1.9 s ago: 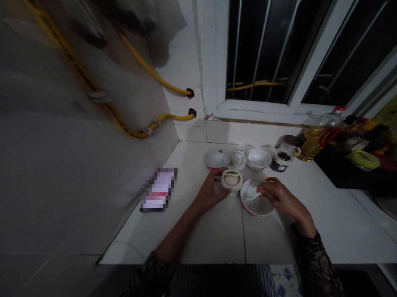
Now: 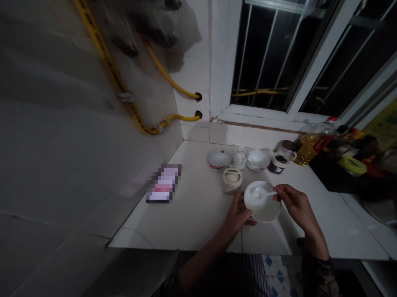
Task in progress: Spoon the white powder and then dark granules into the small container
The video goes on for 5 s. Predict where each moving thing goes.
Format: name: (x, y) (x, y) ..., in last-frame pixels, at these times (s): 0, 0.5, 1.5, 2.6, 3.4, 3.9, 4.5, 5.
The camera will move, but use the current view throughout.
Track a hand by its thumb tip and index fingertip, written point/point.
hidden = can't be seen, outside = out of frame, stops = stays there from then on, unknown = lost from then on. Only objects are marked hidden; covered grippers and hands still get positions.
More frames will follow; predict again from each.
white bowl with red pattern: (262, 202) (262, 203) (255, 205) (254, 204) (261, 214) (259, 214) (257, 212) (254, 210)
small white plastic spoon: (265, 194) (275, 193) (265, 218) (272, 224) (259, 228) (261, 223) (265, 209) (253, 179)
left hand: (255, 209)/(247, 193) (253, 218)/(243, 188) (249, 223)/(236, 190) (248, 222)/(232, 194) (251, 231)/(241, 195) (253, 231)/(242, 197) (248, 221)/(240, 199) (243, 217)/(239, 198)
right hand: (276, 188)/(273, 193) (292, 204)/(285, 199) (287, 232)/(268, 223) (280, 223)/(274, 218) (278, 236)/(261, 231) (270, 220)/(267, 225) (278, 210)/(275, 211) (266, 180)/(264, 181)

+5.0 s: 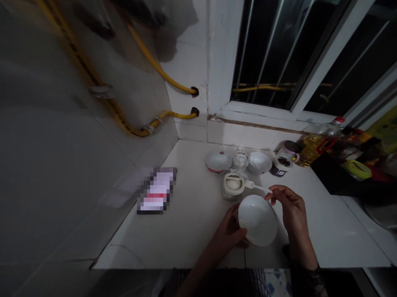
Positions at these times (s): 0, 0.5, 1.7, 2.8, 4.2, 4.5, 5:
small white plastic spoon: (258, 187) (241, 183) (248, 185) (259, 227) (266, 215) (261, 198) (243, 182)
left hand: (247, 230)/(241, 205) (244, 230)/(239, 205) (245, 229)/(237, 202) (247, 232)/(242, 195) (249, 230)/(241, 200) (248, 230)/(240, 201) (244, 228)/(237, 201)
right hand: (272, 189)/(270, 190) (259, 188)/(245, 187) (266, 192)/(260, 190) (283, 237)/(268, 233) (281, 214)/(277, 216) (280, 197)/(276, 200) (258, 189)/(247, 187)

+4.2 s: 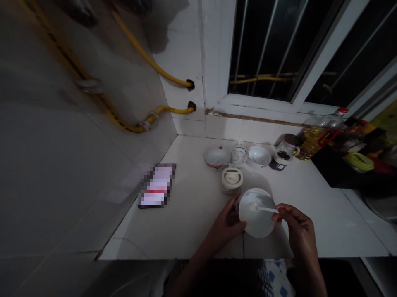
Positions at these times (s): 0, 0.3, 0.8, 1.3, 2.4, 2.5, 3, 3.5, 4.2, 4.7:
white bowl with red pattern: (257, 213) (255, 213) (250, 212) (255, 212) (256, 208) (255, 207) (255, 204) (255, 205) (255, 210) (256, 213)
small white plastic spoon: (264, 209) (259, 192) (241, 176) (261, 202) (258, 213) (265, 209) (256, 219) (264, 209) (261, 207) (258, 188)
left hand: (247, 223)/(240, 194) (246, 222)/(238, 195) (242, 221)/(236, 195) (245, 224)/(239, 194) (245, 225)/(237, 189) (243, 223)/(235, 189) (244, 222)/(233, 186) (244, 224)/(237, 188) (247, 221)/(237, 191) (247, 224)/(239, 196)
right hand: (279, 207)/(275, 209) (277, 191)/(274, 193) (256, 183)/(244, 181) (276, 209)/(271, 206) (278, 222)/(266, 217) (282, 222)/(273, 216) (275, 231)/(266, 225) (279, 217)/(275, 220) (276, 209)/(271, 210) (275, 191)/(272, 192)

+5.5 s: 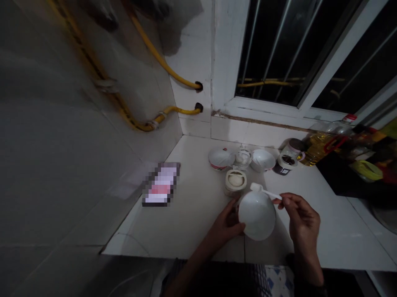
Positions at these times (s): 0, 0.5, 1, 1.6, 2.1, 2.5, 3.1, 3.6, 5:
white bowl with red pattern: (257, 215) (266, 216) (265, 211) (266, 210) (263, 211) (262, 215) (260, 216) (255, 214) (268, 212)
small white plastic spoon: (265, 191) (262, 222) (268, 231) (270, 217) (266, 216) (268, 211) (264, 194) (246, 180) (273, 230)
left hand: (245, 226)/(240, 197) (253, 229)/(247, 194) (253, 226)/(245, 191) (252, 230)/(252, 194) (254, 226)/(246, 193) (253, 226)/(245, 197) (251, 224)/(243, 198) (250, 223)/(242, 197) (255, 228)/(248, 191)
right hand: (284, 199)/(280, 198) (284, 229)/(272, 225) (291, 245)/(276, 240) (281, 217)/(278, 223) (276, 217)/(271, 216) (284, 215)/(279, 215) (280, 197)/(277, 198) (261, 191)/(252, 186) (300, 251)/(283, 244)

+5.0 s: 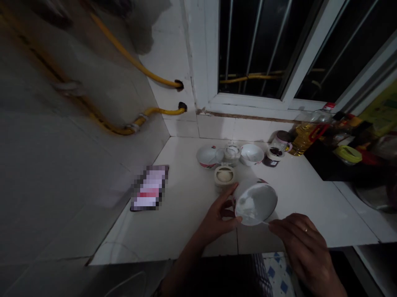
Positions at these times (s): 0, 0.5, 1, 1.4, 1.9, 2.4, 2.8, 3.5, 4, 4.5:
white bowl with red pattern: (256, 202) (252, 200) (251, 198) (250, 196) (249, 196) (251, 198) (250, 197) (248, 203) (245, 206) (242, 205)
small white plastic spoon: (257, 219) (253, 217) (263, 204) (260, 200) (259, 201) (258, 205) (251, 206) (254, 199) (248, 176) (230, 175)
left hand: (242, 219)/(236, 185) (239, 216)/(233, 184) (239, 214)/(230, 182) (238, 212)/(229, 181) (238, 214)/(231, 182) (237, 216)/(235, 184) (239, 217)/(239, 185) (237, 215)/(230, 187) stops
right hand: (283, 235)/(267, 230) (278, 236)/(260, 233) (282, 217)/(268, 208) (277, 212)/(266, 205) (276, 208)/(270, 206) (275, 207)/(270, 207) (257, 204)/(256, 209) (266, 204)/(262, 204) (261, 180)/(259, 181) (247, 183)/(236, 179)

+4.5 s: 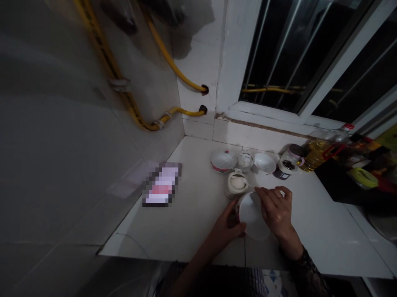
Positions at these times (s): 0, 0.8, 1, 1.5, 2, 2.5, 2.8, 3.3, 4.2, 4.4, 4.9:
white bowl with red pattern: (254, 216) (266, 210) (266, 209) (264, 206) (260, 207) (261, 212) (260, 214) (255, 214) (266, 215) stops
small white plastic spoon: (247, 184) (269, 226) (280, 213) (264, 221) (261, 218) (272, 206) (259, 183) (247, 184) (283, 213) (284, 210) (283, 217)
left hand: (247, 225)/(239, 197) (254, 228)/(247, 193) (254, 227)/(246, 194) (254, 225)/(246, 193) (253, 225)/(241, 193) (253, 225)/(242, 196) (253, 225)/(243, 197) (253, 225)/(244, 198) (255, 228)/(246, 195) (258, 231)/(249, 195) (257, 230)/(250, 195)
right hand: (264, 194)/(253, 189) (289, 240)/(280, 235) (295, 232)/(287, 226) (280, 235)/(273, 234) (271, 223)/(265, 224) (288, 214)/(282, 215) (273, 189)/(268, 194) (263, 195)/(251, 185) (301, 229)/(295, 224) (296, 226)/(287, 218) (301, 231)/(293, 225)

